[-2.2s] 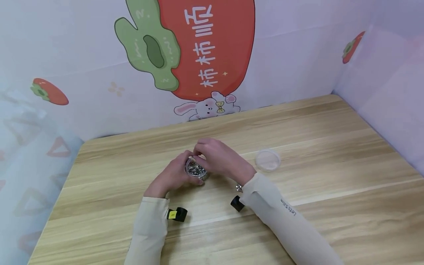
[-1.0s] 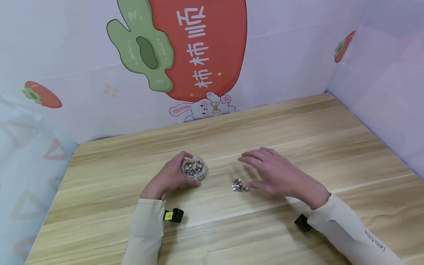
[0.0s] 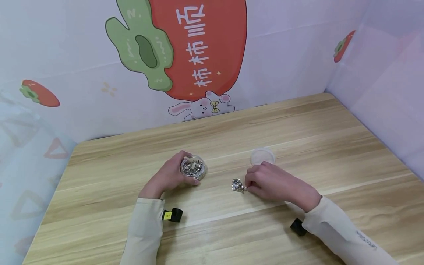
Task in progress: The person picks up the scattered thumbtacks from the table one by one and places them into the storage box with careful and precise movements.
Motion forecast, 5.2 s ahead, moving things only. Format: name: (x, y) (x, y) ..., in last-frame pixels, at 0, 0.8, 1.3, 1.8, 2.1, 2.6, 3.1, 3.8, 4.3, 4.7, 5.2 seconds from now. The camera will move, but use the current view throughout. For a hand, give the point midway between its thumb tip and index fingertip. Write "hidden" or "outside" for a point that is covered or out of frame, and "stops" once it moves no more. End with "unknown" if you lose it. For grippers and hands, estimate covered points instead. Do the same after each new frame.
silver thumbtack: (247, 188) (209, 159) (192, 158) hidden hidden hidden hidden hidden hidden hidden hidden
silver thumbtack: hidden hidden hidden hidden hidden hidden hidden (243, 185) (239, 175) (210, 165) (190, 160)
right hand: (247, 190) (208, 163) (187, 159) unknown

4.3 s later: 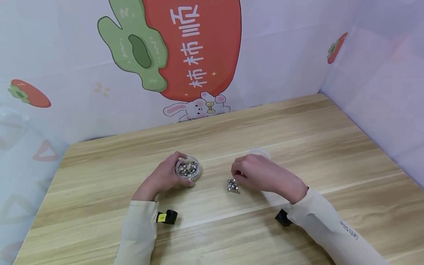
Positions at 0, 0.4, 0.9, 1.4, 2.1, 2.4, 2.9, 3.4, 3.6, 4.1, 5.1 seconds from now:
silver thumbtack: (234, 175) (205, 166) (184, 161) hidden hidden hidden hidden hidden hidden hidden hidden
silver thumbtack: hidden hidden hidden hidden hidden hidden hidden (235, 186) (235, 186) (236, 180) (182, 160)
right hand: (234, 179) (203, 169) (180, 163) (172, 162) (215, 174) (221, 176) (233, 188) (233, 189) (233, 190) (234, 183) (178, 165)

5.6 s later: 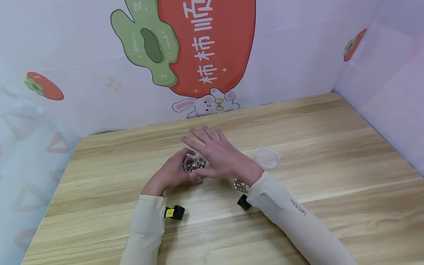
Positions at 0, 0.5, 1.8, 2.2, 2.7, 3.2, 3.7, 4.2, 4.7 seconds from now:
silver thumbtack: hidden hidden (244, 183) (243, 175) (230, 165) (195, 157) hidden hidden hidden

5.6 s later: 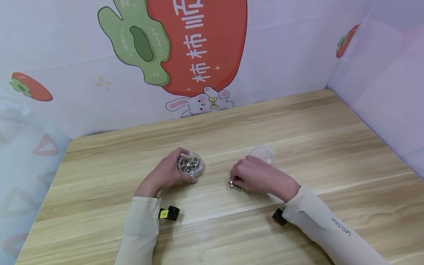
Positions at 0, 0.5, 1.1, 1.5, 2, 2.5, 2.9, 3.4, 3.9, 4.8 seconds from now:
silver thumbtack: (233, 181) (232, 174) (192, 159) hidden hidden hidden hidden hidden hidden hidden
silver thumbtack: hidden hidden hidden hidden hidden hidden hidden (229, 181) (221, 169) hidden
right hand: (232, 184) (232, 176) (191, 162) (179, 159) (196, 164) (221, 167) (227, 183) (227, 183) (218, 171) (177, 156)

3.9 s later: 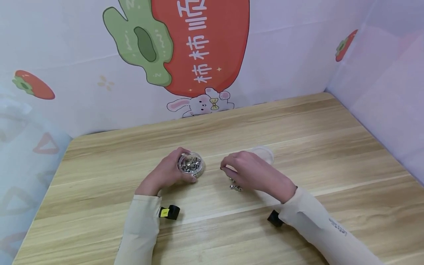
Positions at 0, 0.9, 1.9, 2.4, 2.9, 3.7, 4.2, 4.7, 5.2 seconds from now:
silver thumbtack: hidden hidden hidden (237, 177) (237, 177) (240, 165) (201, 155) hidden hidden
right hand: (219, 171) (178, 155) (226, 161) (236, 178) (236, 181) (240, 168) (200, 157) (181, 153) (181, 153)

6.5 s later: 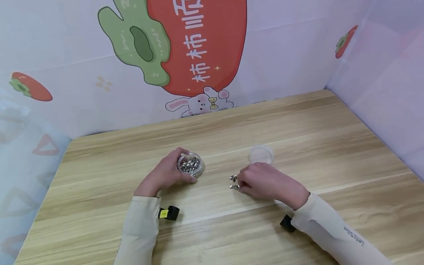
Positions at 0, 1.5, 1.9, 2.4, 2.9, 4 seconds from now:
silver thumbtack: (239, 188) (188, 158) hidden hidden hidden hidden
right hand: (241, 191) (186, 164) (180, 158) (188, 160) (224, 170) (237, 184)

